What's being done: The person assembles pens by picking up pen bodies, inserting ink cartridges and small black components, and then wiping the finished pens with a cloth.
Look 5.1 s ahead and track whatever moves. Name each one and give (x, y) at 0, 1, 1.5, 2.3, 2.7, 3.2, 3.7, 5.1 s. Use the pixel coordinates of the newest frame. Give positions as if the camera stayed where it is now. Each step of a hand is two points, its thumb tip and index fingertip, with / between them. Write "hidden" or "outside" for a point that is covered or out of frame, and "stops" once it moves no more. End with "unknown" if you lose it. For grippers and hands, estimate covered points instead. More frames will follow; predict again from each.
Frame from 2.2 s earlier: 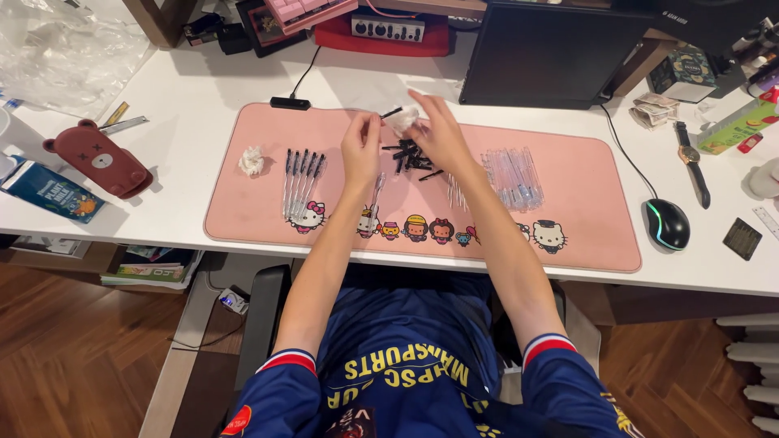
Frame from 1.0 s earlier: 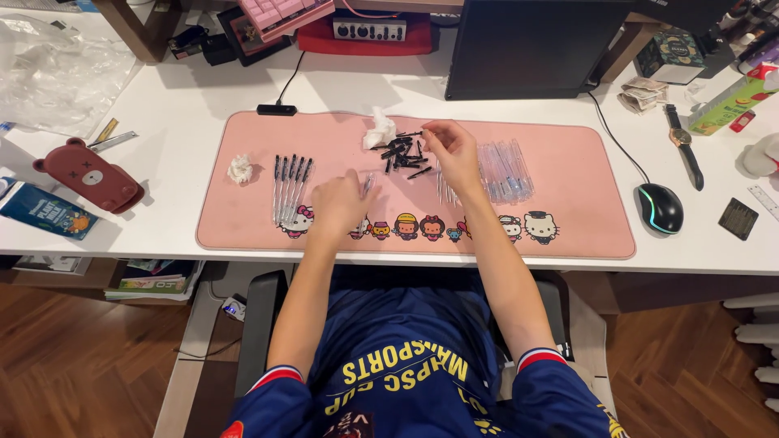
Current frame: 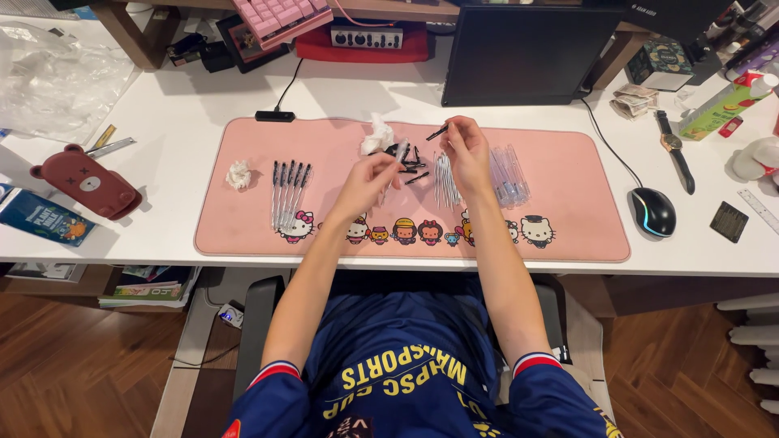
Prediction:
small black pen part: (437, 133) (431, 138) (427, 141) (417, 144) (416, 145) (413, 146) (411, 144) (416, 139)
right hand: (451, 124)/(449, 119) (442, 127)/(442, 120) (434, 131)/(435, 124) (420, 142)/(420, 135) (418, 145)/(417, 137) (419, 142)/(417, 135) (412, 149)/(414, 131) (407, 152)/(419, 117)

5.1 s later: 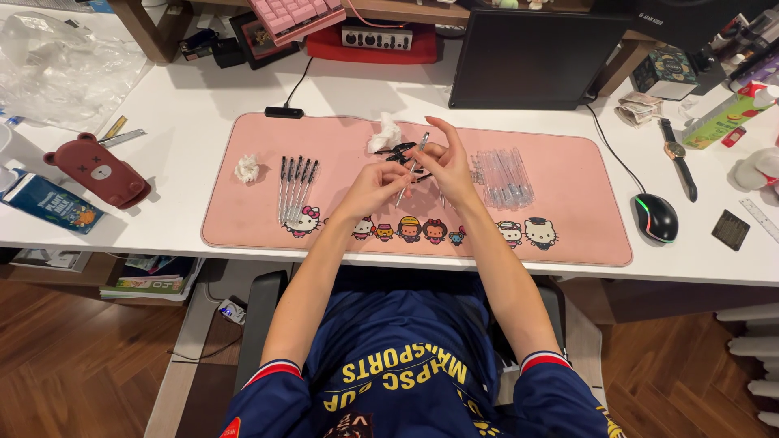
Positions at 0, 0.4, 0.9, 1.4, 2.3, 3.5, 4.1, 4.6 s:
small black pen part: (424, 140) (425, 137) (420, 146) (407, 166) (406, 168) (411, 171) (407, 164) (406, 164)
clear pen body with refill: (410, 170) (411, 167) (388, 139) (394, 146) (396, 149) (402, 147) (394, 141) (392, 141)
left hand: (411, 180)/(415, 178) (409, 177)/(414, 175) (370, 129)/(374, 129) (381, 126)/(391, 131) (387, 131)/(396, 136) (401, 139)/(405, 136) (392, 135)/(393, 133) (387, 132)/(389, 130)
right hand: (414, 153)/(427, 119) (415, 152)/(424, 123) (421, 151)/(427, 143) (409, 173)/(397, 142) (407, 178)/(397, 157) (409, 163)/(413, 155) (407, 170)/(410, 158) (409, 176)/(409, 153)

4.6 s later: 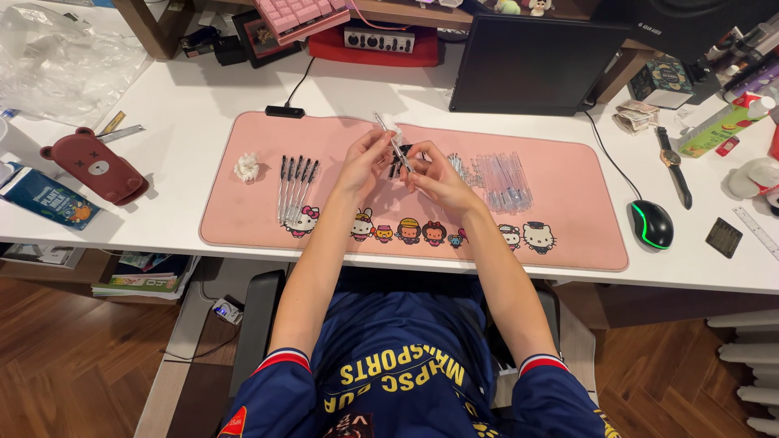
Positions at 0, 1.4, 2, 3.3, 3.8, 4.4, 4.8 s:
small black pen part: (407, 165) (417, 165) (448, 143) (450, 144) (417, 148) (307, 135) (230, 126)
clear pen body with refill: (393, 142) (400, 147) (415, 145) (417, 145) (390, 133) (317, 128) (248, 157)
left hand: (388, 134)/(390, 132) (394, 138)/(399, 140) (413, 150)/(411, 138) (410, 149)/(409, 138) (387, 132)/(389, 127) (308, 143)/(308, 128) (249, 141)/(227, 127)
right hand: (410, 178)/(410, 154) (421, 172)/(406, 154) (435, 142)/(426, 138) (434, 142)/(426, 137) (425, 148)/(419, 142) (410, 163)/(404, 152) (412, 163)/(407, 153)

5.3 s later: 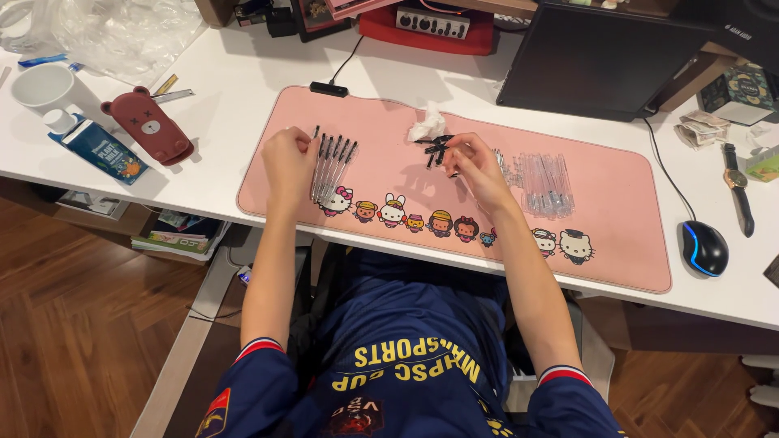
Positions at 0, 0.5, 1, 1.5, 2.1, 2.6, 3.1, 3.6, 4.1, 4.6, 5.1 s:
clear empty pen barrel: hidden hidden hidden (569, 184) (596, 153) (506, 123) (434, 119) (421, 118) (429, 117) (429, 117) (434, 126)
left hand: (317, 143)/(309, 145) (322, 139)/(307, 144) (348, 123)/(337, 129) (412, 144)/(407, 153) (400, 126)/(396, 138) (461, 124)/(469, 122) (442, 125)/(447, 128) (423, 119)/(427, 120) (432, 125)/(435, 120) (433, 126)/(435, 123) (437, 134)/(439, 134)
right hand: (456, 152)/(449, 143) (452, 163)/(450, 152) (570, 175)/(580, 177) (568, 181)/(577, 186) (599, 172)/(611, 171) (504, 126)/(505, 117) (441, 141)/(448, 139) (430, 157)/(441, 145) (438, 153)/(446, 146) (436, 155)/(441, 148) (441, 157)/(445, 155)

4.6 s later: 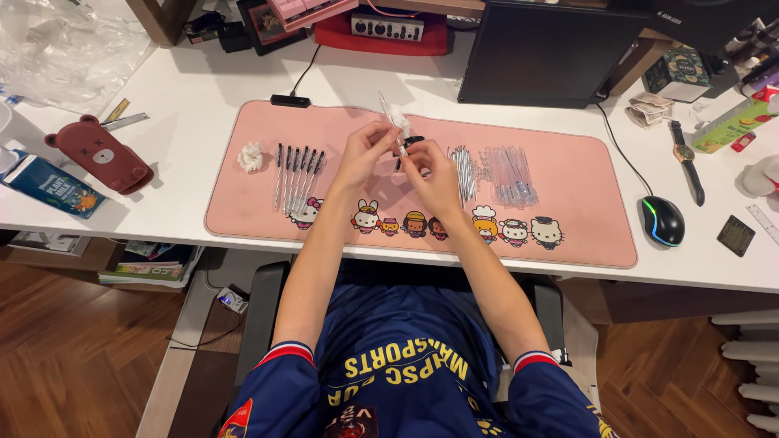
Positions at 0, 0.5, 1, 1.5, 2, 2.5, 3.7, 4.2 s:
crumpled white tissue: (398, 122) (398, 122) (398, 122) (398, 122) (400, 126) (412, 102) (437, 125) (438, 126)
clear empty pen barrel: (392, 122) (398, 130) (386, 127) (381, 124) (382, 125) (393, 121) (420, 138) (419, 140)
left hand: (397, 129)/(399, 126) (402, 137)/(404, 137) (387, 126)/(392, 124) (380, 123)/(388, 121) (380, 124)/(388, 121) (393, 126)/(399, 122) (415, 147)/(412, 142) (415, 146)/(407, 140)
right hand: (403, 158)/(407, 151) (408, 160)/(412, 157) (422, 139)/(422, 139) (453, 132)/(448, 127) (403, 139)/(394, 117) (418, 109)/(419, 96) (434, 125)/(431, 127) (431, 125)/(428, 129)

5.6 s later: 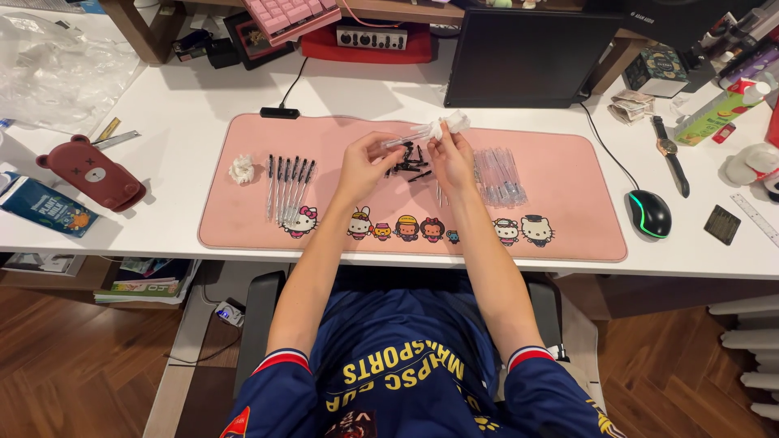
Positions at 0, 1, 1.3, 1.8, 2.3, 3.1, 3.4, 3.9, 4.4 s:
crumpled white tissue: (443, 125) (432, 128) (422, 134) (434, 134) (426, 134) (429, 134) (433, 133) stops
clear empty pen barrel: (404, 139) (376, 147) (409, 136) (418, 134) (417, 134) (417, 136) (418, 136) (414, 143) (414, 143)
left hand: (404, 154)/(402, 139) (372, 129)/(379, 125) (405, 148)/(400, 150) (409, 159)/(407, 148) (405, 155)/(402, 151) stops
right hand: (442, 123)/(440, 130) (427, 127)/(431, 140) (403, 139)/(413, 151) (417, 135)/(420, 143) (409, 140)/(412, 144) (416, 138)/(418, 141) (421, 133)/(421, 136) (425, 133)/(425, 140) (422, 134)/(423, 142)

